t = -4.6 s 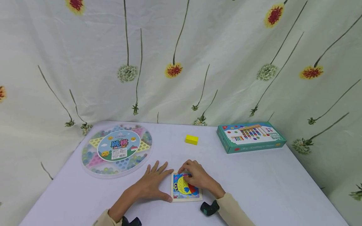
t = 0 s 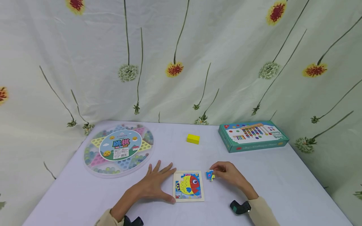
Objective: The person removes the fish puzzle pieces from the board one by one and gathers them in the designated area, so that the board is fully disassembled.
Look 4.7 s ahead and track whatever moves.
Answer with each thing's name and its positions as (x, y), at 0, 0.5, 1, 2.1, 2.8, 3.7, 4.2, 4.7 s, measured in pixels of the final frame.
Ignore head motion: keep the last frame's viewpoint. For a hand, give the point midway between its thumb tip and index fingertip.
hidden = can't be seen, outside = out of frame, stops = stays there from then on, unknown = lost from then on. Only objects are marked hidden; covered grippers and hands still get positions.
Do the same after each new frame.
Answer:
right hand: (205, 170) (206, 171) (206, 171) (182, 171) (178, 177) stops

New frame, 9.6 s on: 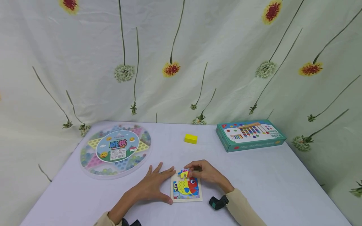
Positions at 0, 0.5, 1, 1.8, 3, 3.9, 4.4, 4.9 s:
yellow, blue and pink puzzle piece: (184, 174) (195, 170) (210, 171) (219, 173) (220, 174) hidden hidden hidden
right hand: (180, 170) (191, 166) (206, 168) (215, 171) (216, 170) (185, 173) (185, 178) (185, 179)

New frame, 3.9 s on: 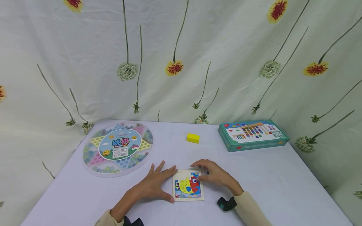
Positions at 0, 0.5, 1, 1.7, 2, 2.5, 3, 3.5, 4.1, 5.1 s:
blue and red corner puzzle piece: (195, 176) (194, 176) (195, 176) (195, 176) (195, 176) (195, 176) (195, 175) (195, 175) (196, 174) (209, 163)
right hand: (187, 172) (187, 178) (187, 178) (187, 179) (187, 179) (187, 177) (188, 175) (188, 175) (187, 174) (202, 162)

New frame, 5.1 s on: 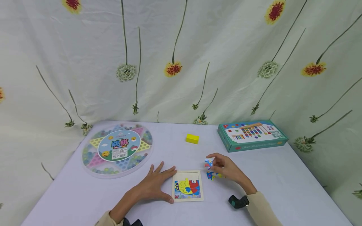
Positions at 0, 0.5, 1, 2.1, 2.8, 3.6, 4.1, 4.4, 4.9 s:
blue and red corner puzzle piece: (209, 164) (223, 166) (234, 171) (233, 174) stops
right hand: (202, 163) (217, 165) (227, 169) (226, 172) (227, 172) (222, 168) (201, 169) (188, 172) (177, 178)

